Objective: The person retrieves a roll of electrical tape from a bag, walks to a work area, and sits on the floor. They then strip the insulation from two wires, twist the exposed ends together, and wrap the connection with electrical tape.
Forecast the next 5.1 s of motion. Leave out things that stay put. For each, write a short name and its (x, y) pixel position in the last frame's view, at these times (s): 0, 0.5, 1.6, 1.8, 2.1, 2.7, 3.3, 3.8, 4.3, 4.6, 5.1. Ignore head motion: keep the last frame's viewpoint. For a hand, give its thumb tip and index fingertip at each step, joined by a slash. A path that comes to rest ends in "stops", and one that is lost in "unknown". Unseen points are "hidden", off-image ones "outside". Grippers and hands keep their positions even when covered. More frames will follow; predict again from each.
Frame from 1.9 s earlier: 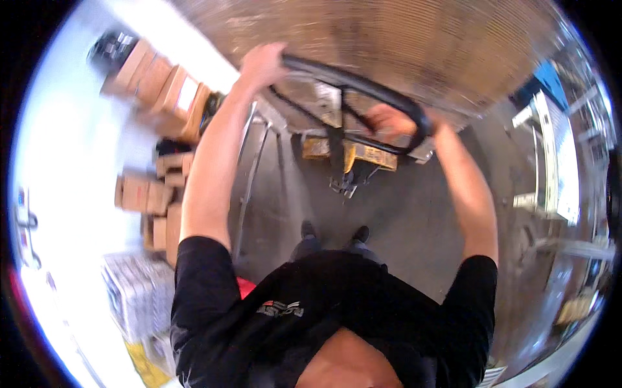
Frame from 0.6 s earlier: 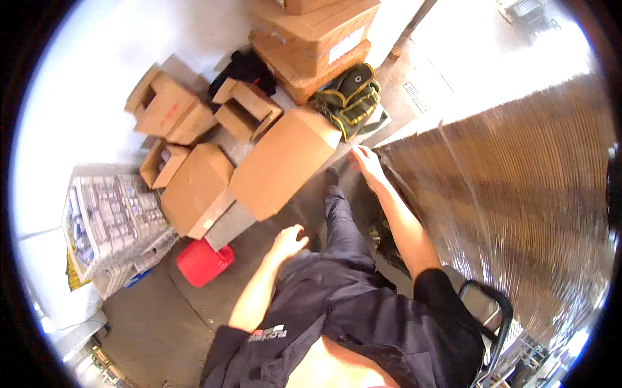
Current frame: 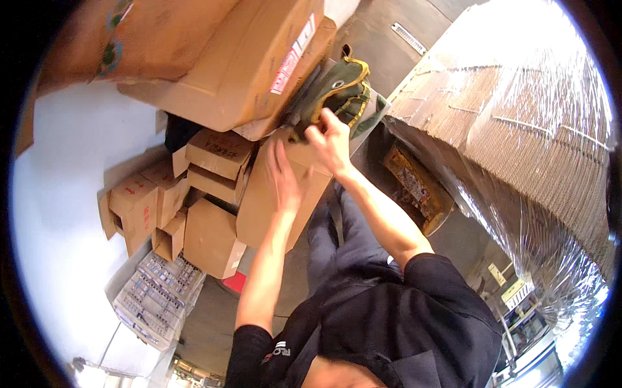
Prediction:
roll of black electrical tape: hidden hidden (385, 89) (392, 83) (385, 95) (400, 108) (407, 146) (381, 278) (435, 354) (448, 368) (470, 364)
left hand: (305, 165)/(280, 141) (312, 110)/(300, 95) (295, 96)/(291, 95) (300, 88)/(292, 86) (301, 104)/(285, 107) (342, 118)/(340, 116) (339, 133)/(331, 110) (364, 277)/(373, 257) (425, 356)/(433, 350) (440, 367)/(447, 366) (465, 363)/(469, 364)
right hand: (311, 128)/(311, 122) (355, 110)/(359, 110) (386, 84)/(383, 89) (399, 76)/(394, 81) (404, 89)/(390, 91) (417, 110)/(403, 108) (423, 145)/(415, 141) (402, 293)/(391, 278) (425, 360)/(433, 355) (437, 372)/(445, 370) (464, 367)/(468, 365)

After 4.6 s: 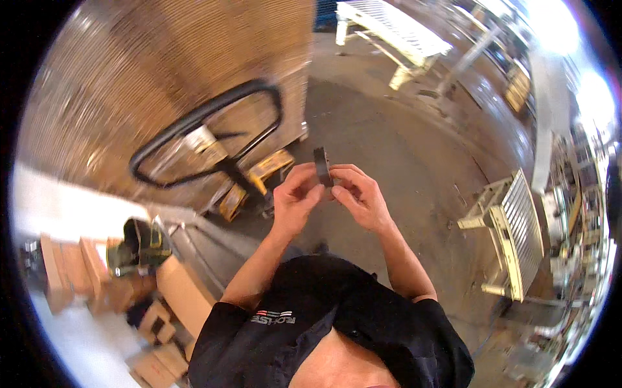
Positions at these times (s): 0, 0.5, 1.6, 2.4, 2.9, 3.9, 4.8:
roll of black electrical tape: (323, 168) (435, 92) (353, 8) outside outside outside outside
left hand: (319, 189)/(320, 172) (428, 104)/(432, 93) (351, 8)/(348, 8) outside outside outside outside
right hand: (335, 191)/(332, 173) (438, 104)/(437, 96) (357, 6)/(352, 8) outside outside outside outside

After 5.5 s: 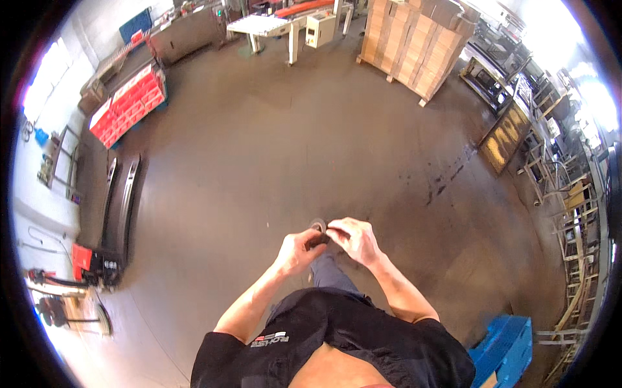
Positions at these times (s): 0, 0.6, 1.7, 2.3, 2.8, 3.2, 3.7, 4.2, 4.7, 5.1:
roll of black electrical tape: (318, 232) (316, 76) (322, 51) (328, 43) (314, 59) (311, 64) (303, 66) (305, 47) (306, 43) (308, 43)
left hand: (324, 247)/(320, 237) (320, 81)/(317, 81) (325, 51)/(324, 53) (332, 40)/(332, 41) (319, 58)/(319, 59) (315, 63)/(315, 65) (305, 63)/(308, 67) (307, 47)/(309, 48) (308, 43)/(309, 44) (315, 44)/(312, 43)
right hand: (330, 232)/(331, 225) (322, 71)/(323, 70) (359, 58)/(358, 61) (360, 35)/(361, 36) (311, 66)/(311, 65) (310, 68)/(309, 67) (310, 63)/(310, 65) (315, 46)/(310, 47) (316, 46)/(313, 45) (316, 42)/(313, 43)

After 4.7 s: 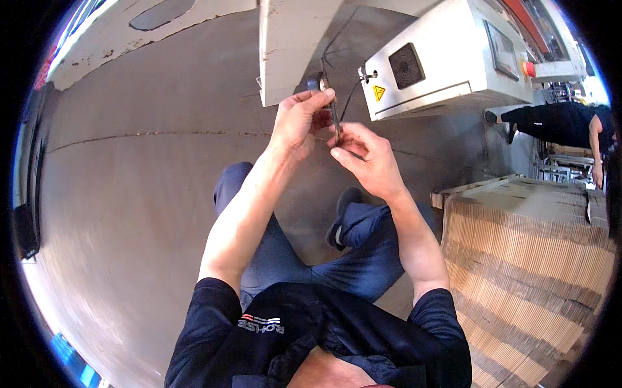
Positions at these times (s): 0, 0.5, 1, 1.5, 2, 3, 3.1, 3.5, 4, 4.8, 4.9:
roll of black electrical tape: (317, 84) (324, 93) (340, 95) (329, 91) (320, 92) (305, 97) (304, 98) (295, 104) (305, 87) (329, 79) (329, 77)
black electrical cable with exposed wires: (335, 121) (354, 113) (365, 112) (353, 106) (345, 108) (328, 101) (327, 100) (309, 101) (328, 90) (350, 96) (350, 94)
left hand: (328, 93)/(331, 99) (352, 131)/(347, 104) (352, 135)/(354, 120) (342, 124)/(343, 117) (343, 120)/(340, 113) (328, 119)/(325, 115) (328, 119)/(324, 115) (311, 124)/(315, 117) (326, 114)/(327, 97) (335, 89)/(343, 92) (338, 88)/(344, 89)
right hand: (337, 150)/(336, 126) (364, 126)/(353, 110) (364, 102)/(362, 98) (356, 96)/(357, 98) (346, 98)/(350, 99) (331, 97)/(333, 97) (330, 93)/(333, 95) (355, 83)/(357, 88) (336, 105)/(329, 103) (351, 114)/(346, 109) (352, 112)/(347, 106)

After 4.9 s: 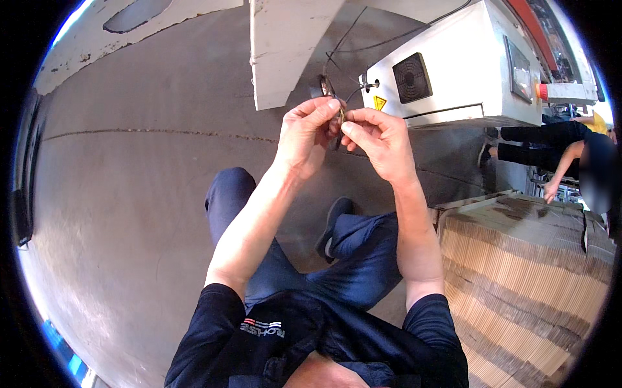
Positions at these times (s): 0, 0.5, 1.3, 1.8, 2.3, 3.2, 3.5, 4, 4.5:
roll of black electrical tape: (322, 87) (323, 94) (300, 92) (299, 93) (298, 97) (313, 93) (318, 96) (327, 94) (352, 82)
black electrical cable with exposed wires: (341, 114) (348, 115) (337, 115) (326, 114) (323, 113) (322, 108) (333, 114) (346, 116) (372, 108)
left hand: (331, 101)/(338, 102) (337, 107)/(339, 104) (333, 119)/(330, 116) (325, 116)/(323, 115) (323, 114)/(325, 117) (315, 108)/(325, 103) (327, 116)/(332, 112) (340, 114)/(345, 113) (366, 109)/(371, 104)
right hand: (345, 128)/(340, 121) (356, 122)/(350, 123) (338, 119)/(341, 122) (336, 119)/(330, 122) (333, 118)/(327, 119) (367, 107)/(369, 98) (338, 126)/(340, 121) (353, 126)/(348, 126) (380, 118)/(372, 117)

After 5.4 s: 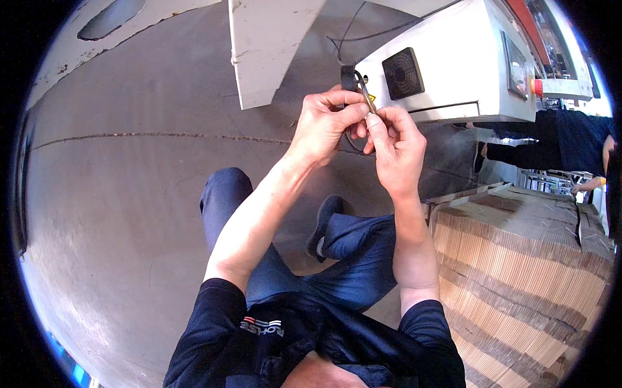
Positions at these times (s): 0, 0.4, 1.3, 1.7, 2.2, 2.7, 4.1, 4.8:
roll of black electrical tape: (349, 79) (340, 83) (339, 81) (344, 84) (343, 83) (332, 88) (323, 88) (306, 85)
black electrical cable with exposed wires: (369, 105) (365, 109) (359, 107) (361, 109) (359, 112) (356, 113) (359, 113) (349, 108)
left hand: (365, 106)/(368, 107) (359, 109)/(363, 106) (354, 106)/(358, 105) (355, 108)/(360, 107) (357, 114)/(357, 116) (350, 116)/(349, 118) (348, 110)/(346, 108) (344, 117)/(342, 107)
right hand: (372, 117)/(371, 116) (368, 118)/(364, 120) (362, 119)/(355, 120) (369, 117)/(358, 116) (364, 120)/(364, 121) (364, 116)/(363, 118) (371, 105)/(360, 108) (358, 107)/(352, 102)

